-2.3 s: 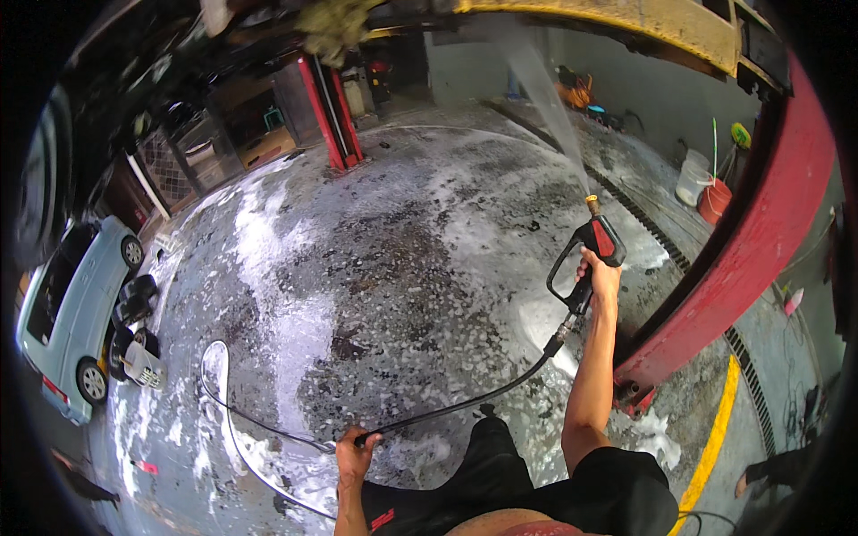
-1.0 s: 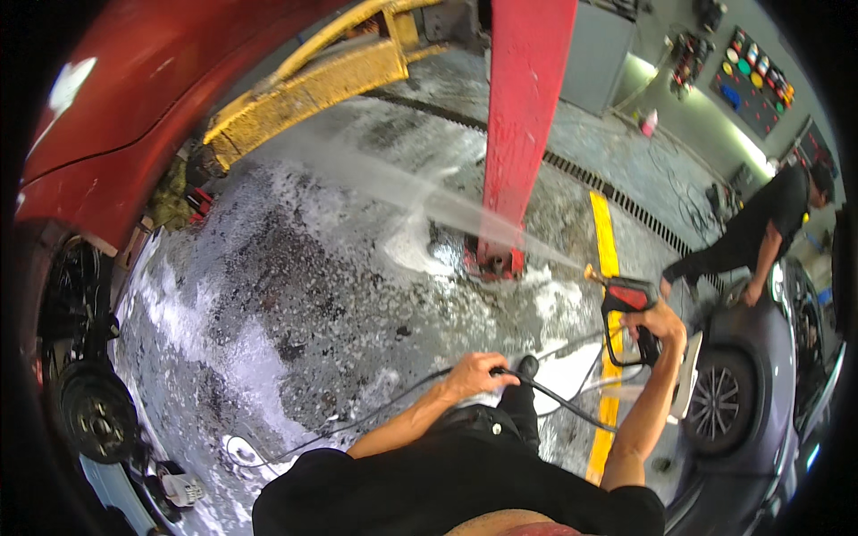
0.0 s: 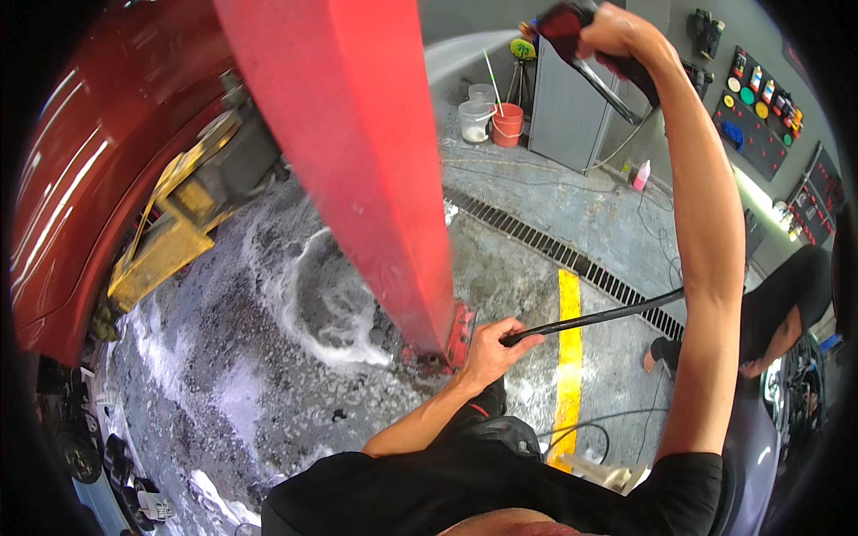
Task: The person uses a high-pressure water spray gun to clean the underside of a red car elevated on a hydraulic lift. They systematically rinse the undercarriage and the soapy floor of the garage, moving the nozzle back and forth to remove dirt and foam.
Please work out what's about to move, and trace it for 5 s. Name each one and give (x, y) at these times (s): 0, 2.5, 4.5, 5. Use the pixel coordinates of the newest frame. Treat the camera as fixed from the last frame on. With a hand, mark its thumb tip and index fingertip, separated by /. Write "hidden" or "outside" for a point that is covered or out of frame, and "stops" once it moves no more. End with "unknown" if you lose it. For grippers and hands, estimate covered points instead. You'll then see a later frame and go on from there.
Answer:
black and red pressure washer spray gun: (576, 33) hidden hidden (436, 38)
black high-pressure hose: (590, 319) (492, 28) (453, 81) (455, 91)
left hand: (541, 340)/(522, 338) (492, 35)/(487, 37) (453, 86)/(449, 93) (454, 137)/(452, 143)

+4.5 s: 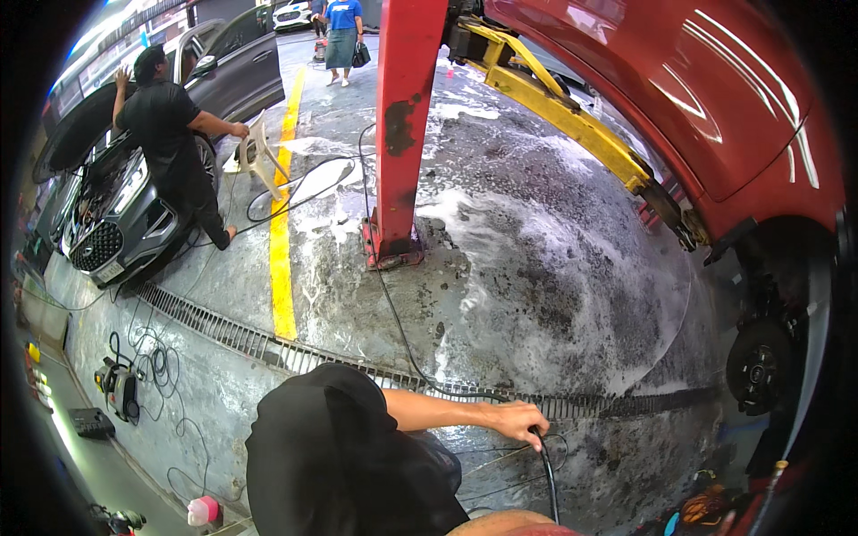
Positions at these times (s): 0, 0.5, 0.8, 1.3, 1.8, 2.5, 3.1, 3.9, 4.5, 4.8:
black and red pressure washer spray gun: hidden (668, 491) (661, 487) (676, 457) (643, 491) outside outside outside outside outside
black high-pressure hose: (548, 469) (510, 392) (497, 369) (474, 359) (492, 328) (458, 423) (478, 529) (475, 535) (471, 492) (508, 502)
left hand: (537, 450)/(534, 436) (459, 337)/(457, 329) (420, 318)/(419, 315) (415, 311)/(412, 313) (412, 294)/(410, 302) (443, 353)/(446, 350) (480, 477)/(489, 466) (470, 478)/(475, 465) (444, 439)/(445, 428) (477, 433)/(478, 425)
right hand: (733, 511)/(752, 504) (673, 475)/(671, 478) (674, 465)/(660, 468) (688, 436)/(669, 439) (662, 480)/(644, 471) (646, 527)/(638, 531) outside outside outside outside

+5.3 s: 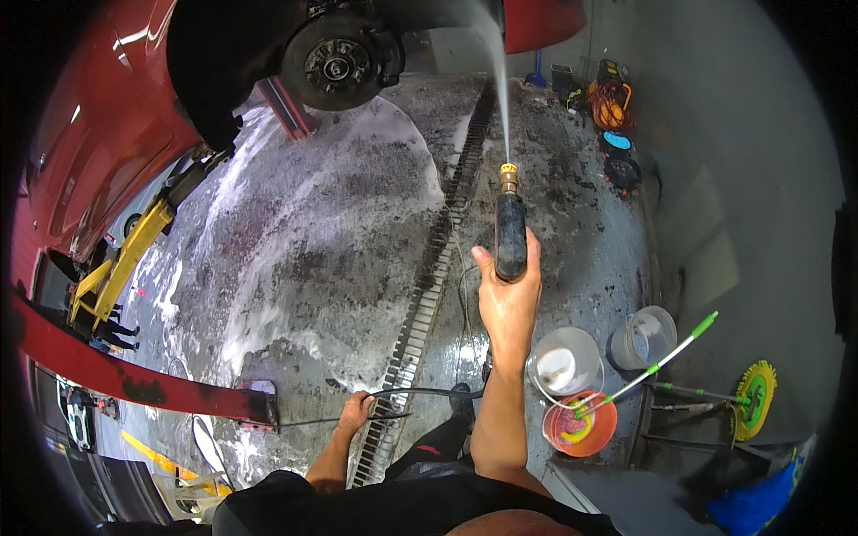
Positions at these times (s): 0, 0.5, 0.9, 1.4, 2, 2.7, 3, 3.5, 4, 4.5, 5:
black and red pressure washer spray gun: (509, 234) (589, 319) (610, 297) (627, 237) (635, 191) (616, 110) (605, 92) (597, 75) (581, 78) (561, 107) (540, 133)
black high-pressure hose: (422, 391) (452, 420) (495, 389) (527, 315) (566, 247) (586, 160) (587, 144) (595, 132) (570, 143) (568, 166) (568, 175)
left hand: (372, 397)/(369, 396) (389, 412)/(382, 406) (424, 391)/(417, 387) (455, 331)/(446, 327) (502, 275)/(493, 275) (545, 200)/(539, 200) (549, 184)/(544, 185) (573, 169)/(568, 171) (542, 171)/(534, 170) (575, 141)/(557, 126) (556, 142)/(545, 141)
right hand: (480, 249)/(513, 230) (567, 324)/(574, 318) (595, 303)/(600, 298) (615, 243)/(619, 241) (624, 191)/(627, 191) (612, 111)/(609, 105) (601, 93)/(600, 90) (594, 77)/(593, 74) (578, 81)/(576, 77) (561, 117)/(556, 107) (546, 146)/(543, 119)

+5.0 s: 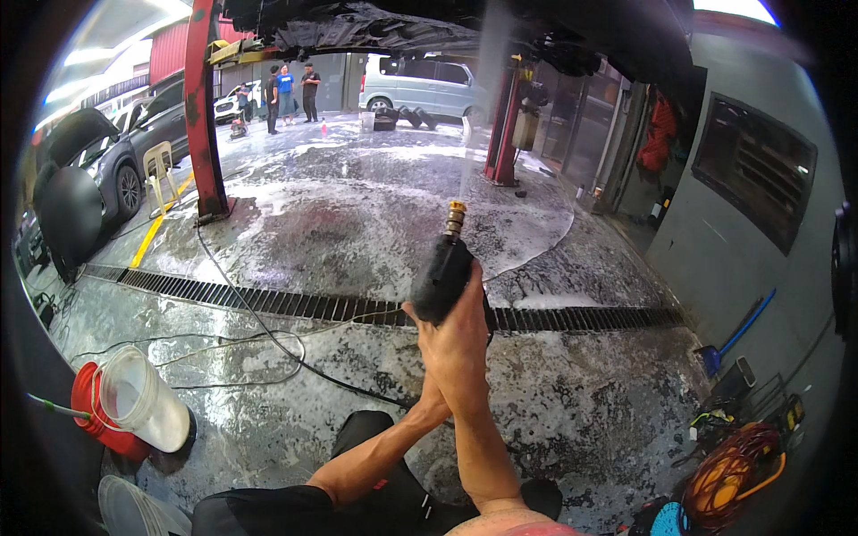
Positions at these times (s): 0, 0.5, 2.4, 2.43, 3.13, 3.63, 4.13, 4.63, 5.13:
black and red pressure washer spray gun: (444, 279) (361, 232) (334, 187) (327, 187) (265, 215) (242, 207) (227, 196) (250, 137) (278, 112)
black high-pressure hose: (362, 391) (432, 427) (419, 383) (419, 383) (396, 397) (385, 391) (381, 368) (381, 338) (385, 324)
left hand: (483, 356)/(468, 326) (390, 286)/(381, 281) (350, 242)/(336, 231) (347, 244)/(333, 234) (296, 273)/(284, 269) (276, 264)/(265, 259) (259, 234)/(250, 233) (271, 173)/(264, 172) (299, 145)/(291, 142)
right hand: (407, 304)/(481, 258) (486, 348)/(534, 310) (507, 404)/(530, 392) (507, 404)/(530, 392) (502, 400)/(524, 387) (495, 400)/(518, 387) (494, 400)/(515, 387) (495, 405)/(517, 391) (493, 409)/(516, 393)

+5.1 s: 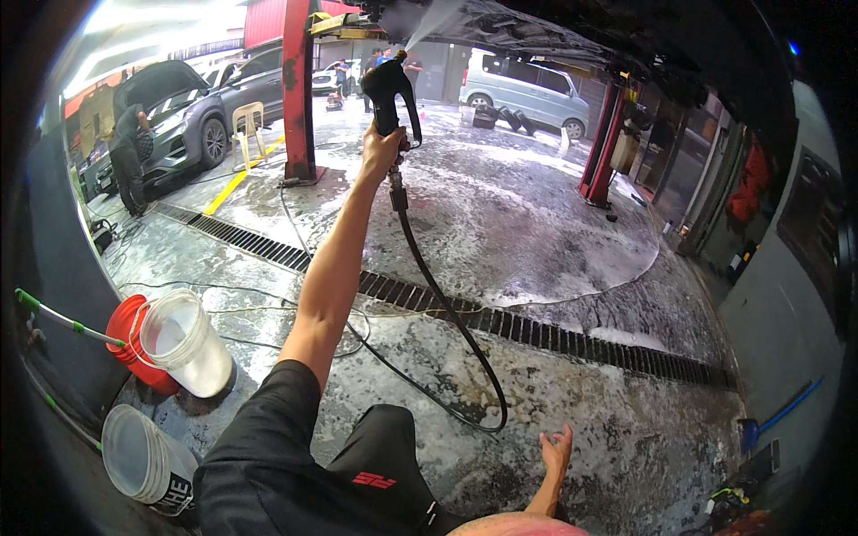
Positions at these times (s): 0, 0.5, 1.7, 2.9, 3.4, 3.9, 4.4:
black and red pressure washer spray gun: (386, 90) (401, 88) (490, 183) (674, 260) (627, 250) (603, 244) (532, 257)
black high-pressure hose: (463, 328) (474, 332) (491, 372) (471, 439) (475, 442) (471, 435) (520, 402)
left hand: (406, 128)/(397, 124) (420, 129)/(410, 125) (510, 236)/(497, 213) unknown
right hand: (541, 435)/(566, 424) (540, 434)/(566, 423) (466, 216)/(512, 184) (649, 280)/(662, 277) (610, 272)/(622, 268) (579, 261)/(596, 241) (506, 275)/(544, 255)

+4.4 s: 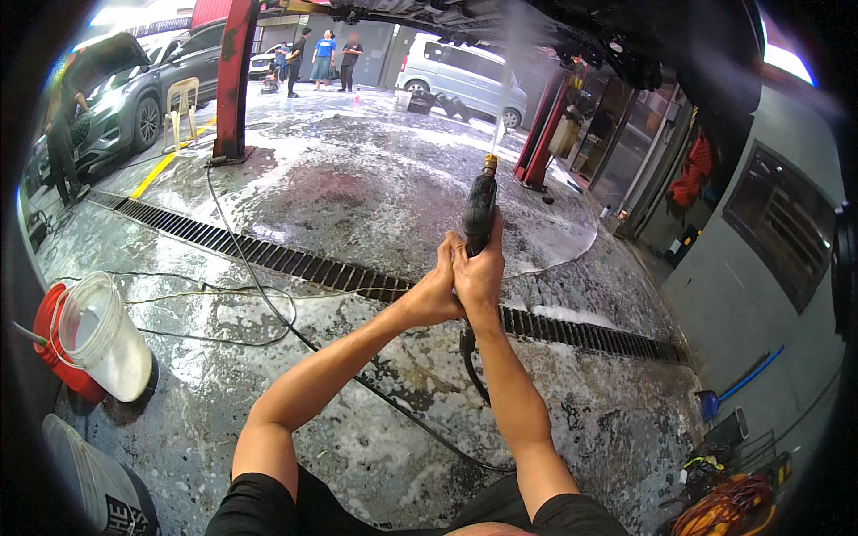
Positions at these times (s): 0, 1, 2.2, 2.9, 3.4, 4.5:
black and red pressure washer spray gun: (480, 212) (399, 202) (272, 128) (405, 129) (561, 200) (679, 230)
black high-pressure hose: (476, 382) (439, 361) (324, 378) (347, 419) (417, 429) (440, 439)
left hand: (474, 306)/(454, 232) (414, 260)/(415, 235) (283, 185)/(273, 176) (372, 230)/(350, 180) (489, 287)/(494, 214) (514, 354)/(506, 309)
right hand: (450, 232)/(493, 211) (375, 223)/(423, 186) (370, 215)/(399, 171) (352, 218)/(450, 133) (531, 205)/(525, 212) (658, 231)/(636, 242)

